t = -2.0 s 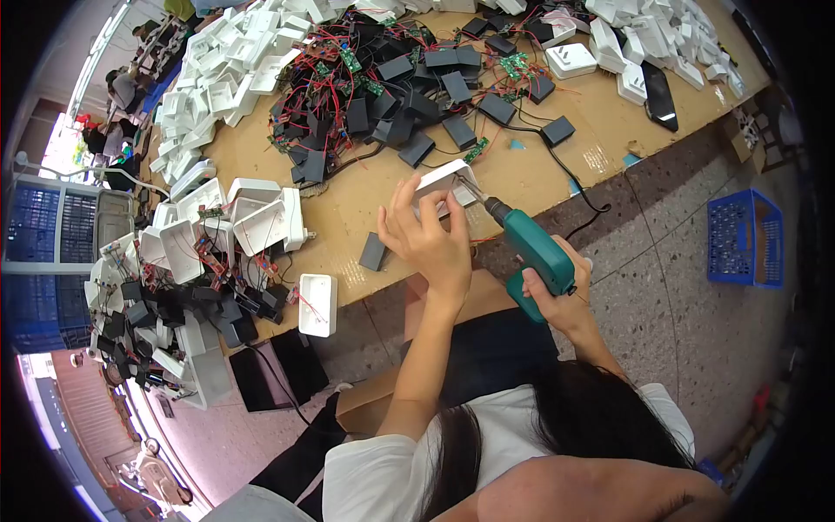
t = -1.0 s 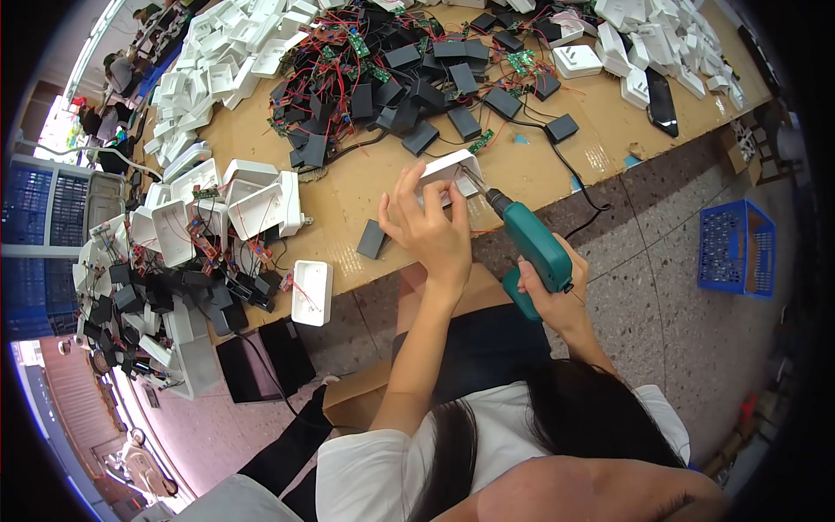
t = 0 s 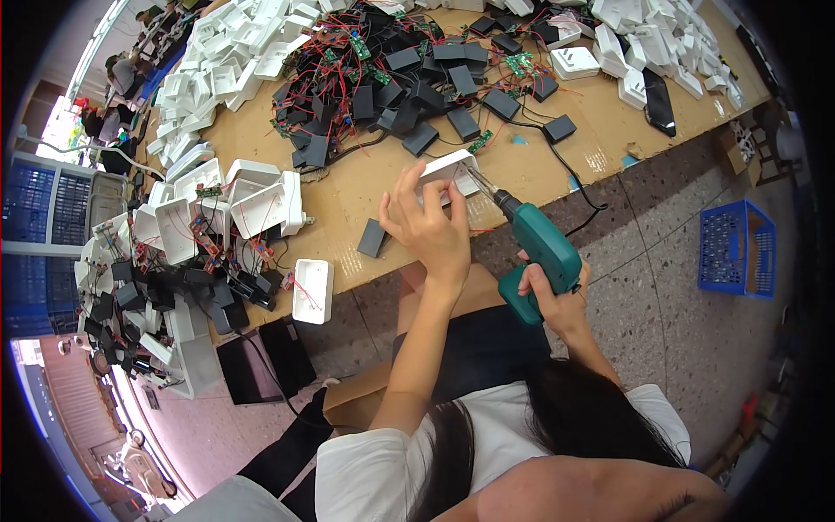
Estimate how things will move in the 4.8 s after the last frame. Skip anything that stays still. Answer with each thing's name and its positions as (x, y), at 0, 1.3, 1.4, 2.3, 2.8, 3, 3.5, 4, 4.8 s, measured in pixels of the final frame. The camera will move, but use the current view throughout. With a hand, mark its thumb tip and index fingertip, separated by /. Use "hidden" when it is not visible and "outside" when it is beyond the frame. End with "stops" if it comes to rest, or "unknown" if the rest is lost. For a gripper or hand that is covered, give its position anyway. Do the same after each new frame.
green soldering gun: (543, 247) (537, 238) (536, 238) (544, 240) (599, 262) (596, 302) (603, 325) (556, 298) (523, 274)
white plastic housing: hidden hidden hidden hidden (454, 172) (446, 199) (452, 222) (449, 213) (437, 202)
right hand: (524, 265)/(526, 259) (520, 257)/(531, 250) (519, 257)/(530, 251) (527, 257)/(529, 250) (579, 285)/(570, 261) (579, 321)/(566, 295) (586, 343)/(574, 316) (540, 319)/(542, 309) (505, 294)/(517, 288)

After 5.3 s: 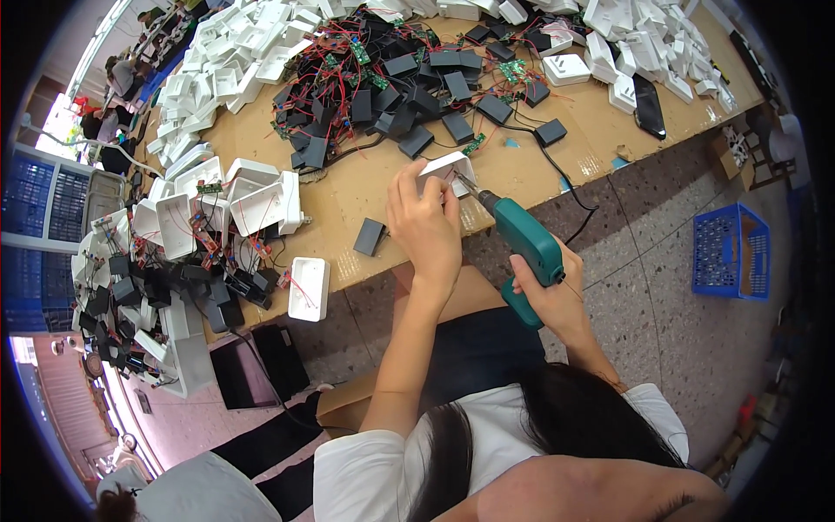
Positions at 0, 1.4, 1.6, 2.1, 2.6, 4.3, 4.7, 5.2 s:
green soldering gun: (526, 240) (558, 262) (585, 272) (621, 337) outside (734, 160) (713, 199) (711, 268)
white plastic housing: hidden (443, 188) (449, 191) (445, 243) (62, 354) hidden hidden hidden
white plastic housing: hidden hidden hidden hidden hidden (466, 10) (442, 130) (461, 212)
right hand: (510, 260)/(522, 255) (541, 283)/(535, 270) (568, 293)/(555, 276) (603, 364)/(586, 346) outside/(589, 511) (729, 163)/(713, 153) (710, 210)/(689, 194) (703, 289)/(683, 265)

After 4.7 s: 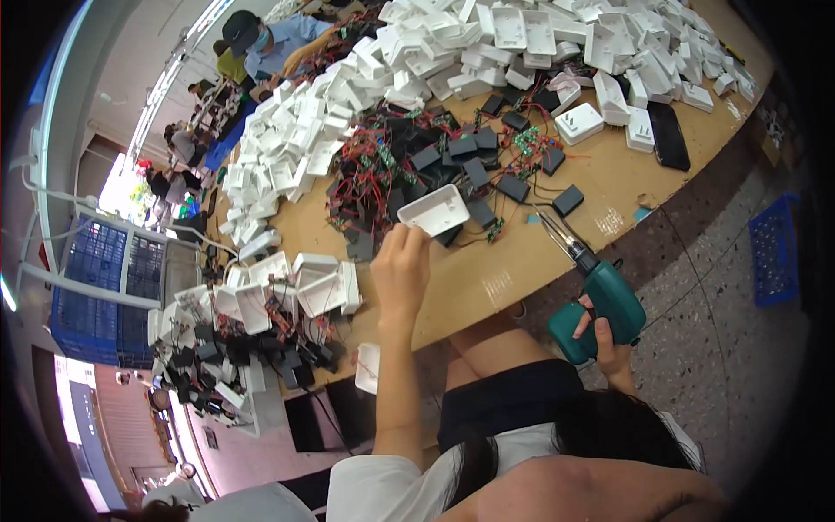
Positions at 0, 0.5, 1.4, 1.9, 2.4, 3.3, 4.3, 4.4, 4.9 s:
green soldering gun: (611, 301) (586, 369) (657, 393) (676, 421) (708, 454) (516, 415) (498, 396) (492, 393) (467, 378)
white plastic housing: (433, 211) (455, 281) (446, 290) stops
black battery with wired circuit board: (481, 213) (481, 213) hidden hidden hidden (441, 368) (382, 329) stops
left hand: (425, 239)/(420, 243) (437, 344)/(433, 338) (531, 277)/(525, 272) (556, 288)/(549, 284) (387, 350)/(388, 320) (339, 379)/(343, 376) (415, 349)/(411, 351) (414, 342)/(411, 344) (410, 330)/(404, 331)
right hand: (595, 317)/(586, 298) (569, 387)/(560, 364) (640, 412)/(631, 388) (659, 434)/(660, 414) (694, 470)/(694, 457) (500, 431)/(496, 412) (485, 409)/(481, 393) (476, 407)/(478, 396) (454, 392)/(463, 381)

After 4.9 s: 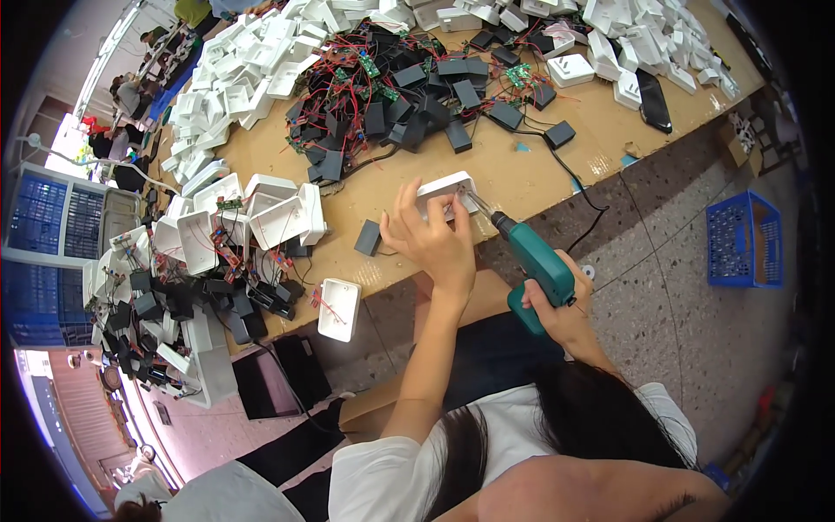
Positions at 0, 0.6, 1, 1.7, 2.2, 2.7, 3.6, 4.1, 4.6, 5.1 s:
green soldering gun: (539, 261) (513, 264) (504, 270) (501, 274) (499, 283) (498, 287) (494, 305) (509, 327) (570, 381) (657, 442)
white plastic housing: (447, 196) (449, 195) (449, 195) (450, 195) (450, 196) (450, 197) (447, 198) (446, 199) (447, 206) (453, 224)
left hand: (454, 201)/(447, 202) (433, 207)/(429, 207) (428, 213)/(422, 214) (423, 215)/(419, 218) unknown
right hand: (524, 284)/(532, 268) (496, 282)/(505, 269) (487, 289)/(499, 283) (483, 292)/(493, 287) (482, 303)/(495, 298) (480, 309)/(491, 305) (475, 323)/(484, 318) (492, 344)/(489, 333) (550, 398)/(548, 379) (644, 455)/(639, 439)

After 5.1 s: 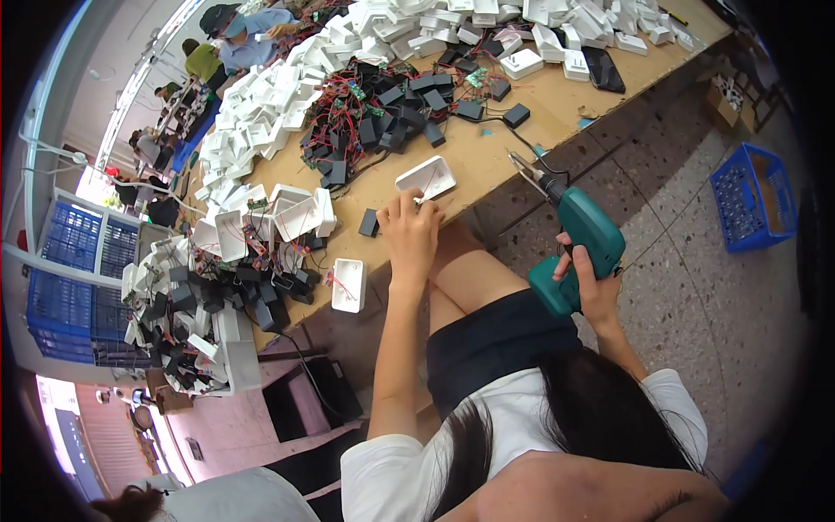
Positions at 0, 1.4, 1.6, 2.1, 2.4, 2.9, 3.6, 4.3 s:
green soldering gun: (587, 231) (413, 174) (410, 177) (407, 180) (406, 179) (399, 187) (399, 200) (478, 253)
white plastic housing: (425, 180) (369, 156) (365, 159) (364, 162) (365, 161) (362, 168) (352, 179) (327, 219)
left hand: (436, 214)/(433, 210) (374, 163)/(368, 164) (370, 165)/(364, 166) (366, 167)/(362, 167) (366, 168)/(362, 167) (365, 174)/(359, 172) (352, 185)/(347, 184) (339, 231)/(305, 208)
right hand: (577, 245)/(564, 234) (405, 187)/(413, 185) (403, 192)/(411, 189) (399, 194)/(408, 194) (397, 194)/(407, 193) (391, 202)/(400, 201) (391, 213)/(394, 214) (460, 268)/(459, 253)

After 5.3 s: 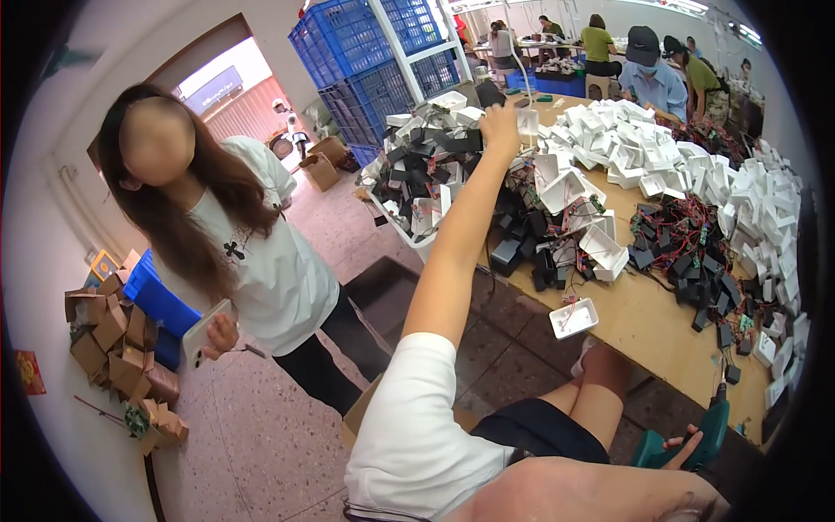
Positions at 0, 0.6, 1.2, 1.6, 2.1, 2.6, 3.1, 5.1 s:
green soldering gun: (705, 437) (751, 408) hidden (771, 386) (737, 409) (739, 412) (741, 386) (734, 391)
white plastic housing: (524, 127) (517, 142) stops
white plastic housing: hidden hidden (777, 251) (765, 247) (696, 304) (710, 310) stops
white plastic housing with wires: (600, 247) (600, 247) (600, 247) (600, 247) (600, 247) (600, 247) (600, 247) (646, 327)
left hand: (524, 135)/(509, 108) (719, 228)/(719, 220) (781, 269)/(783, 250) (776, 262)/(769, 243) (718, 313)/(701, 289) (714, 295)/(719, 276) (680, 256)/(677, 241) (687, 304)/(687, 299)
right hand: (703, 428)/(694, 424) (747, 407)/(746, 398) unknown

